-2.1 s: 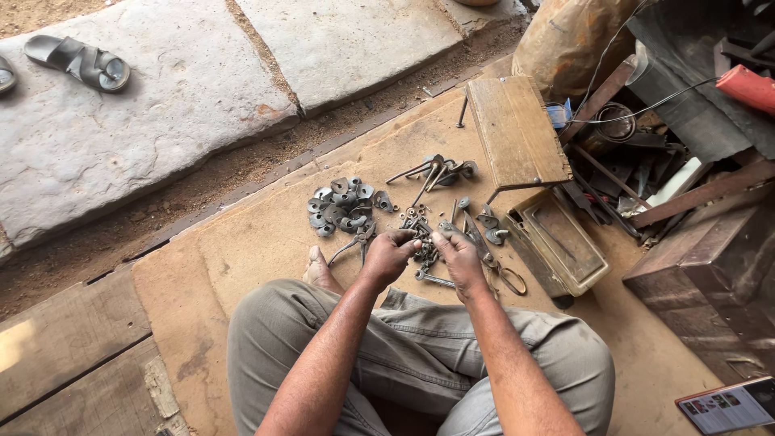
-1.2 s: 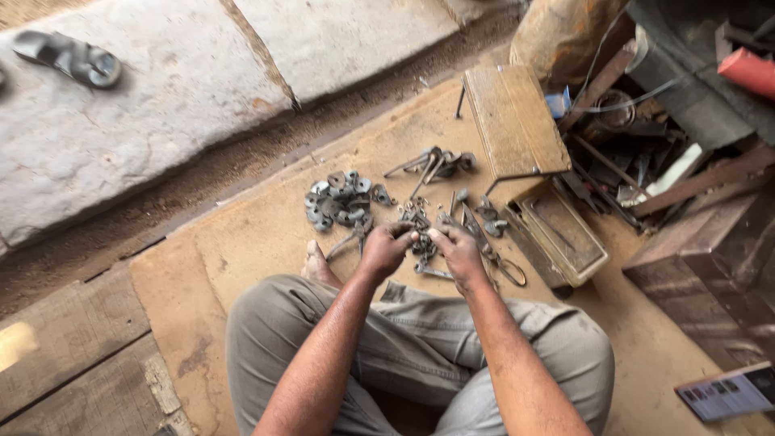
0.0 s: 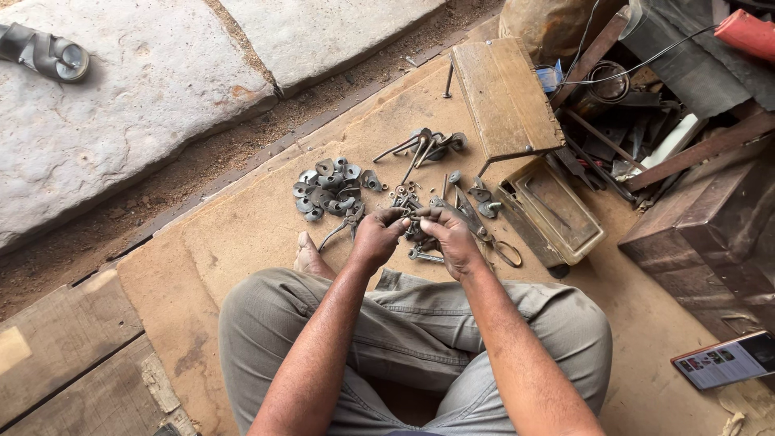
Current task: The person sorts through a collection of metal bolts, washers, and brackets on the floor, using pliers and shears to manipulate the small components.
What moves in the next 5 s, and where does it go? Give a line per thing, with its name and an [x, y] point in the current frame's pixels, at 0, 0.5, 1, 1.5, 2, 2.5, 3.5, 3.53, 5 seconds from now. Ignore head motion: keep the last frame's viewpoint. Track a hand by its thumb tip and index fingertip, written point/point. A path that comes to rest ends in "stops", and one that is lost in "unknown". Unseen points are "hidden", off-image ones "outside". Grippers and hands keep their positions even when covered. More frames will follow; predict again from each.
metal shears with loop handles: [486, 234] [486, 234] [486, 234] [486, 234] [486, 234] [486, 234] [436, 237] stops
small dark bolt with nut: [413, 213] [413, 214] [393, 209] [354, 158] [358, 165] [358, 169] [368, 193] [370, 194] [385, 200]
left hand: [409, 221]/[406, 212] [409, 223]/[405, 213] [393, 211]/[392, 203] [345, 166]/[348, 156] [356, 170]/[360, 158] [359, 178]/[359, 159] [365, 191]/[373, 185] [365, 193]/[374, 186] [384, 203]/[388, 193]
right hand: [427, 220]/[419, 217] [428, 217]/[421, 217] [424, 229]/[418, 222] [415, 252]/[409, 245] [389, 239]/[390, 233] [419, 221]/[427, 213] [420, 218]/[421, 223] [418, 218]/[419, 223] [405, 221]/[414, 243]

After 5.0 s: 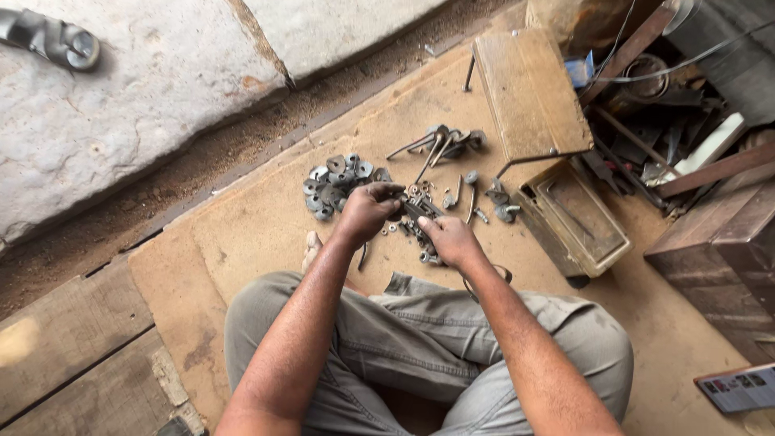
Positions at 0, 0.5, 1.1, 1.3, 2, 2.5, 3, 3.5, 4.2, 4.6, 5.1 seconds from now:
metal shears with loop handles: [448, 240] [448, 238] [445, 239] [452, 237] [447, 241] [451, 239] [454, 240] [452, 241] [455, 241] [467, 241] [471, 239]
left hand: [399, 201]/[403, 189] [399, 202]/[404, 191] [399, 203]/[406, 196] [400, 205]/[406, 198] [403, 205]/[410, 201] [404, 210]/[409, 198] [405, 210]/[411, 201] stops
right hand: [420, 220]/[429, 242] [421, 222]/[428, 241] [423, 220]/[429, 241] [424, 222]/[435, 238] [426, 218]/[431, 241] [424, 221]/[428, 235] [426, 222]/[430, 237] [423, 223]/[427, 238] [423, 223]/[431, 237] [423, 220]/[437, 229] [423, 222]/[440, 225]

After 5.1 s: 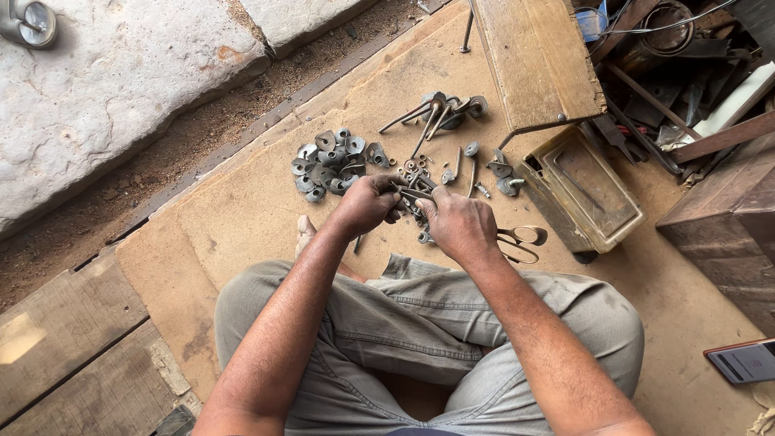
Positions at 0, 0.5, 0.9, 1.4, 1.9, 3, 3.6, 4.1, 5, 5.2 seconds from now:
metal shears with loop handles: [470, 219] [449, 232] [447, 236] [448, 225] [446, 222] [469, 211] [475, 215] [480, 214] stops
small dark bolt with nut: [397, 188] [399, 185] [397, 183] [399, 180] [400, 168] [404, 160] [408, 161] stops
left hand: [399, 194]/[408, 186] [398, 193]/[406, 186] [397, 193]/[406, 184] [397, 185]/[401, 175] [390, 169]/[394, 161] [396, 163]/[405, 154] [402, 166]/[405, 159] [400, 166]/[406, 160] [406, 169]/[407, 167] [406, 170]/[407, 167]
right hand: [419, 203]/[437, 205] [419, 201]/[423, 219] [419, 199]/[421, 219] [422, 197]/[427, 215] [425, 188]/[421, 206] [435, 188]/[440, 173] [435, 193]/[438, 174] stops

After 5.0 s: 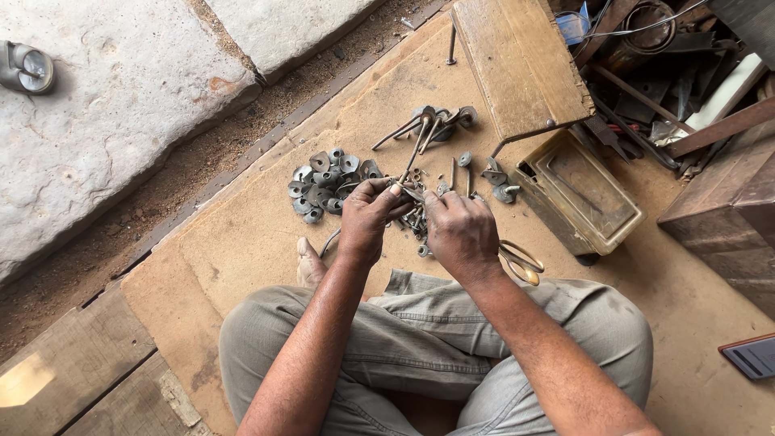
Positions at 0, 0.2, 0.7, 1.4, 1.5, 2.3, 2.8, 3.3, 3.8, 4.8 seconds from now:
metal shears with loop handles: [472, 231] [472, 232] [465, 233] [482, 230] [488, 231] [494, 252] stops
small dark bolt with nut: [397, 183] [397, 183] [398, 184] [390, 184] [387, 185] [398, 235] [398, 246] [398, 247] [400, 244] [399, 241]
small steel wrench: [430, 252] [430, 252] [430, 252] [430, 252] [430, 252] [413, 272] [407, 260] [406, 258] [411, 252] [410, 247]
left hand: [394, 187]/[396, 184] [394, 187]/[395, 184] [393, 188]/[394, 184] [384, 179]/[387, 183] [382, 182]/[387, 189] [398, 239]/[399, 243] [390, 247]/[394, 254] [392, 247]/[393, 258] [394, 246]/[389, 250] [390, 241]/[392, 242]
right hand: [428, 208]/[428, 194] [429, 210]/[429, 194] [422, 209]/[427, 199] [449, 214]/[450, 213] [457, 223]/[459, 219] [405, 238]/[404, 241] [407, 243]/[405, 250] stops

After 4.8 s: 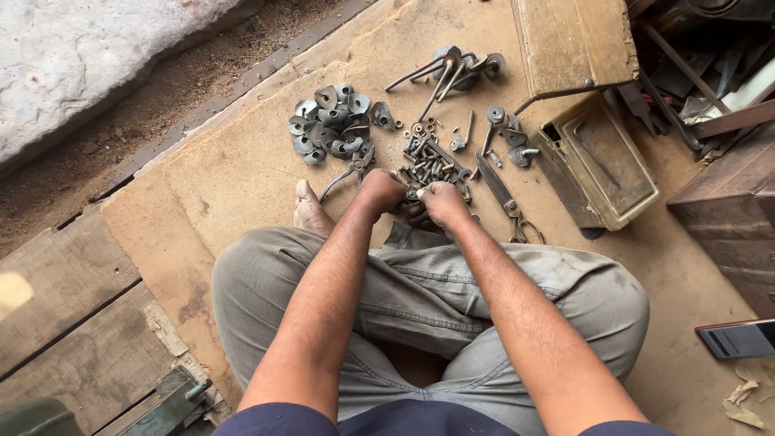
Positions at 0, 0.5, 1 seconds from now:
small dark bolt with nut: [409, 194] [409, 198] [416, 156]
small steel wrench: [423, 199] [421, 201] [440, 221]
left hand: [400, 193]/[401, 194] [402, 194]/[401, 196] [408, 150]/[416, 152]
right hand: [417, 193]/[417, 201] [417, 194]/[419, 200] [424, 167]/[427, 160]

